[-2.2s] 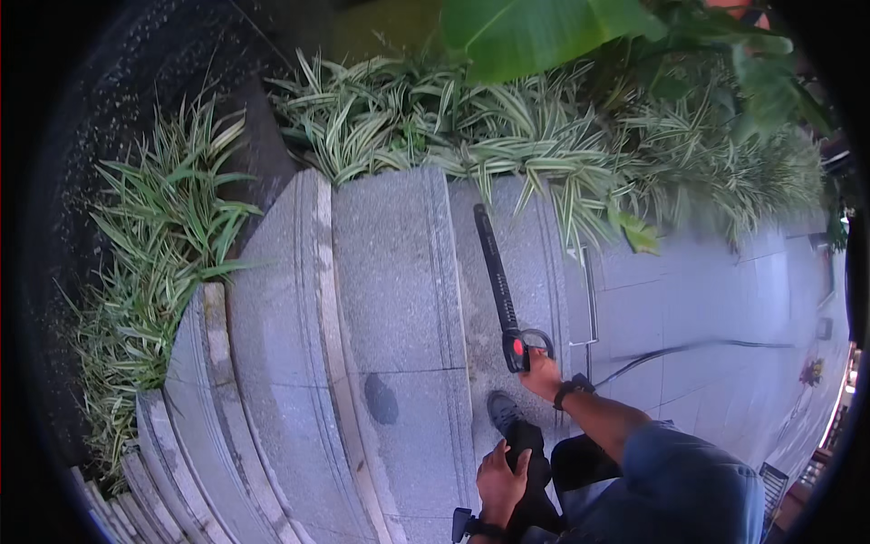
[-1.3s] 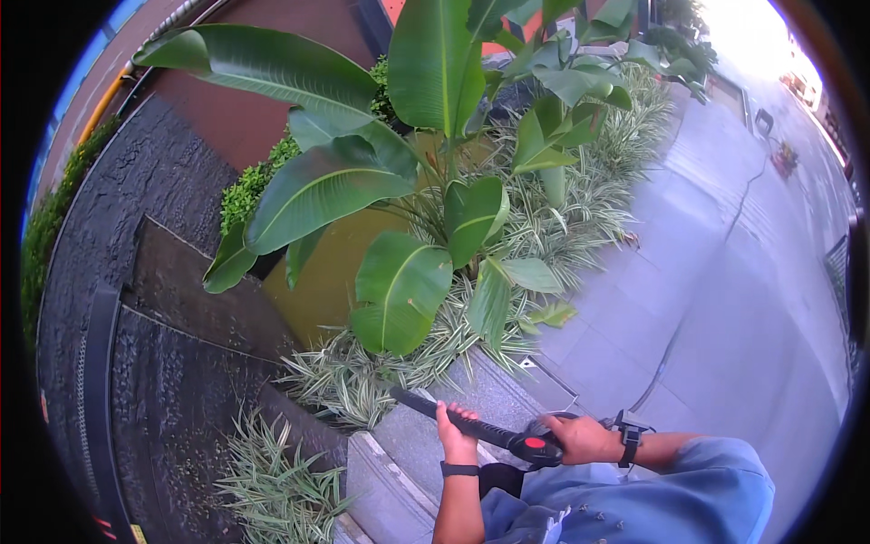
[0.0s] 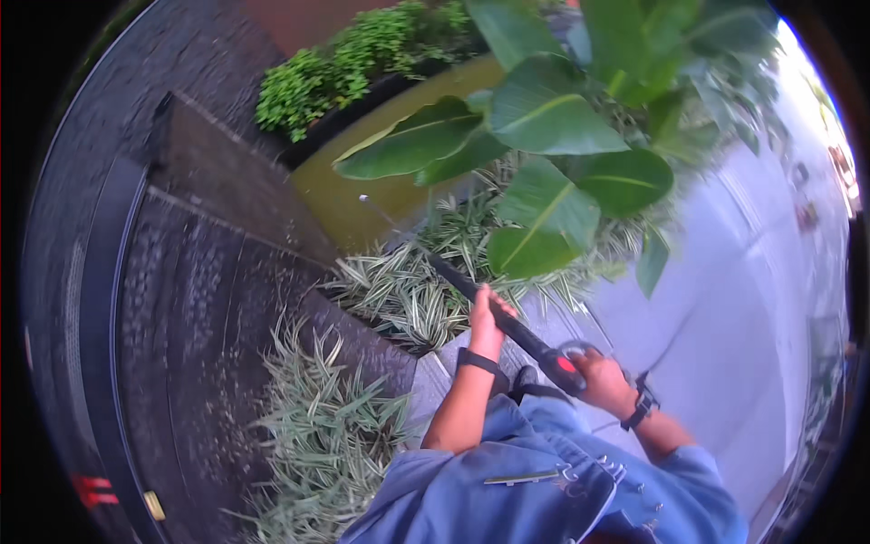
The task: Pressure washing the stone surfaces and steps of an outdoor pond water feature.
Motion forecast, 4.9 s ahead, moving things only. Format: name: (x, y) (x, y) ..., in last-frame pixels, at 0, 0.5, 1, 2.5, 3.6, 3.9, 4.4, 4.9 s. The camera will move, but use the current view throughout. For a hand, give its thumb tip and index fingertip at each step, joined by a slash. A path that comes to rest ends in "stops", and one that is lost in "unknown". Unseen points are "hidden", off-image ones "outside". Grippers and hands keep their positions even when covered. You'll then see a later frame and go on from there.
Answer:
black pressure washer spray gun: (500, 318) (508, 323) (505, 298) (458, 306) (459, 326) (468, 325) stops
left hand: (486, 287)/(494, 299) (501, 300)/(506, 311) (499, 274)/(504, 286) (458, 295)/(467, 300) (450, 308)/(453, 310) stops
right hand: (576, 383)/(575, 359) (576, 373)/(577, 361) (569, 346)/(569, 338) (581, 357)/(588, 351) (589, 373)/(594, 366) (589, 376)/(596, 370) (587, 369)/(592, 362) (587, 370)/(591, 362)

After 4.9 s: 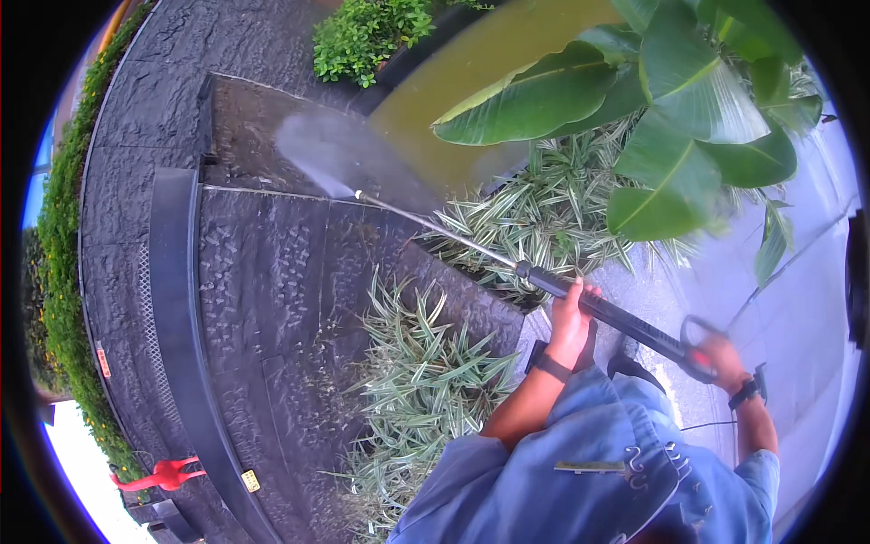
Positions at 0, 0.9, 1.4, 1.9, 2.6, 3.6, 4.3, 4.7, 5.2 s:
black pressure washer spray gun: (593, 305) (607, 298) (624, 301) (634, 314) (640, 317) (615, 354) (645, 326) (640, 316) (636, 298)
left hand: (579, 279)/(581, 282) (564, 259)/(573, 266) (580, 255)/(588, 265) (588, 262)/(596, 271) (627, 285)/(628, 288) (609, 343)/(612, 343) (631, 294)/(631, 297) (623, 284)/(626, 287) (628, 275)/(630, 277)
right hand: (700, 365)/(705, 357) (689, 352)/(692, 343) (700, 363)/(702, 354) (708, 379)/(709, 369) (728, 384)/(732, 379) (725, 384)/(728, 372) (730, 388)/(734, 383) (728, 377)/(732, 373) (733, 365)/(738, 359)

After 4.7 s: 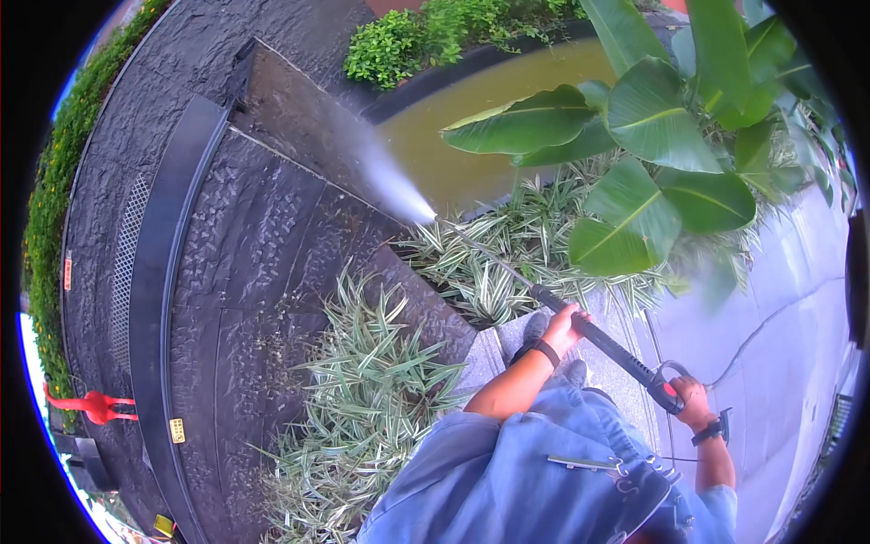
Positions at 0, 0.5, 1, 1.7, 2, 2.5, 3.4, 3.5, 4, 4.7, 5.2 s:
black pressure washer spray gun: (590, 332) (587, 312) (582, 271) (576, 305) (586, 296) (584, 297) (572, 261) (570, 251) (573, 243) (584, 283) (589, 281)
left hand: (578, 303)/(580, 307) (583, 289)/(585, 292) (573, 246)/(577, 249) (573, 287)/(574, 286) (578, 275)/(580, 276) (574, 276)/(575, 275) (565, 240)/(567, 238) (566, 228)/(567, 227) (569, 220)/(570, 220) (578, 261)/(579, 263) (583, 259)/(588, 260)
right hand: (672, 398)/(676, 394) (677, 388)/(683, 383) (682, 350)/(690, 345) (682, 365)/(689, 362) (682, 366)/(688, 363) (677, 358)/(684, 354) (669, 322)/(675, 317) (671, 314)/(676, 311) (671, 314)/(676, 311) (681, 346)/(685, 340) (687, 354)/(690, 346)

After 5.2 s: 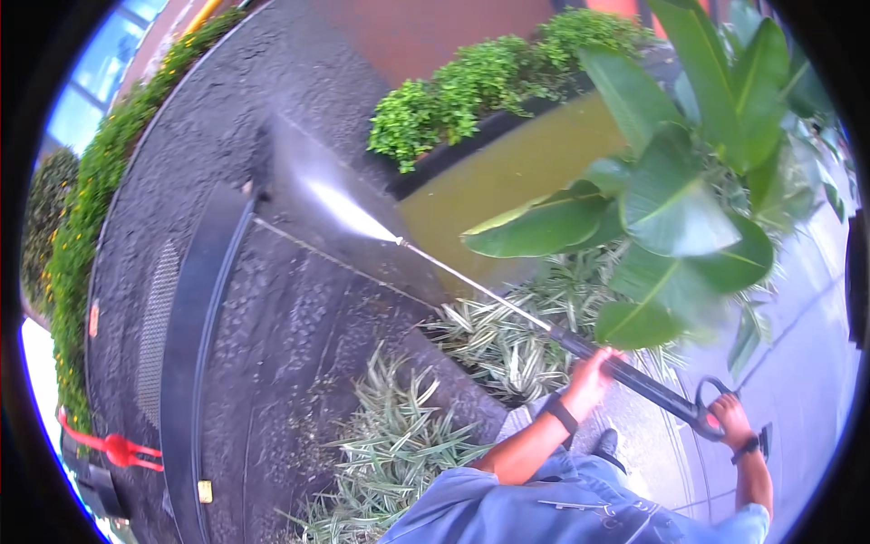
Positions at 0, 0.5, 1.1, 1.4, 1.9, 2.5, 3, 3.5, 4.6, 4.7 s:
black pressure washer spray gun: (614, 369) (633, 388) (615, 379) (613, 371) (622, 373) (647, 360) (639, 363) (651, 364) (612, 384) (608, 384)
left hand: (608, 349)/(612, 349) (628, 368)/(630, 371) (609, 362)/(611, 363) (607, 354)/(609, 356) (619, 357)/(622, 360) (643, 338)/(646, 341) (628, 340)/(632, 343) (646, 341)/(648, 347) (603, 367)/(606, 372) (598, 365)/(601, 369)
right hand: (711, 424)/(714, 416) (715, 447)/(719, 441) (707, 423)/(709, 415) (702, 418)/(703, 411) (710, 424)/(714, 419) (723, 422)/(727, 416) (712, 411)/(715, 406) (721, 425)/(724, 419) (704, 431)/(706, 423) (702, 428)/(703, 420)

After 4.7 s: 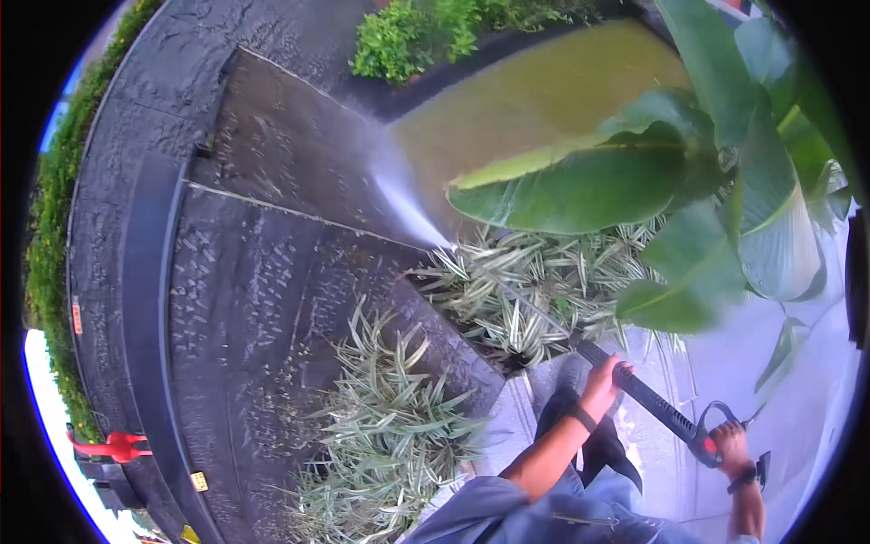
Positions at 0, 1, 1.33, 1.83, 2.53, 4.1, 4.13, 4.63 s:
black pressure washer spray gun: (627, 379) (619, 361) (634, 391) (665, 409) (690, 418) (798, 433) (804, 429) (842, 375)
left hand: (619, 357)/(621, 362) (614, 332)/(617, 337) (627, 363)/(628, 369) (659, 380)/(659, 384) (688, 387)/(684, 392) (798, 406)/(792, 414) (807, 404)/(800, 411) (847, 357)/(842, 362)
right hand: (714, 448)/(718, 440) (712, 427)/(717, 423) (714, 455)/(719, 452) (722, 488)/(727, 486) (716, 500)/(721, 495) unknown

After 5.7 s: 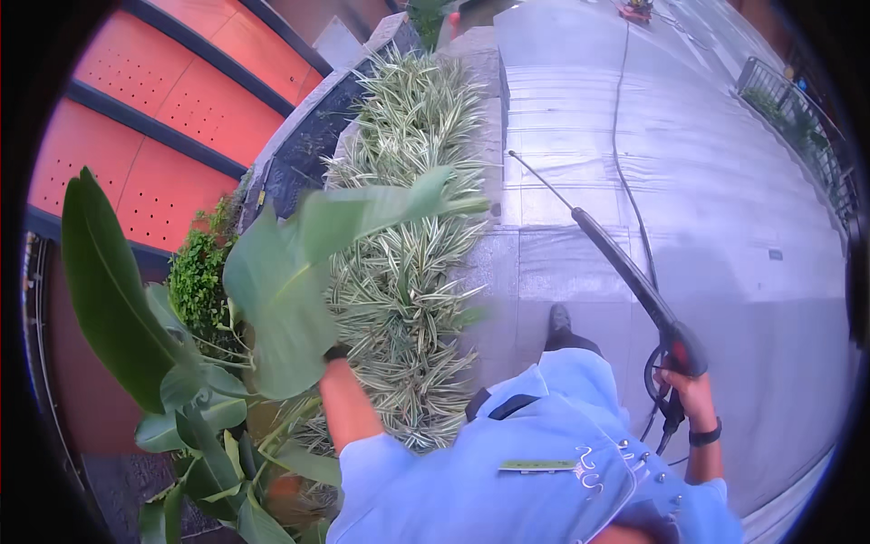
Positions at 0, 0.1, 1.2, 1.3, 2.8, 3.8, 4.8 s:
black pressure washer spray gun: (625, 268) (614, 239) (382, 73) (377, 74) (266, 149) (254, 167) (262, 214)
large green banana-like leaf: (116, 292) (116, 292) (153, 447) (158, 450) hidden hidden hidden
left hand: (328, 275)/(314, 274) (281, 283)/(271, 287) (199, 384)/(205, 394) (202, 388)/(208, 399) (259, 210)/(264, 211) (248, 260)/(252, 262) (288, 310)/(289, 309)
right hand: (664, 388)/(670, 358) (669, 333)/(670, 311) (432, 72)/(427, 67) (425, 70)/(421, 66) (271, 132)/(274, 132) (261, 153)/(265, 152) (260, 197)/(261, 196)

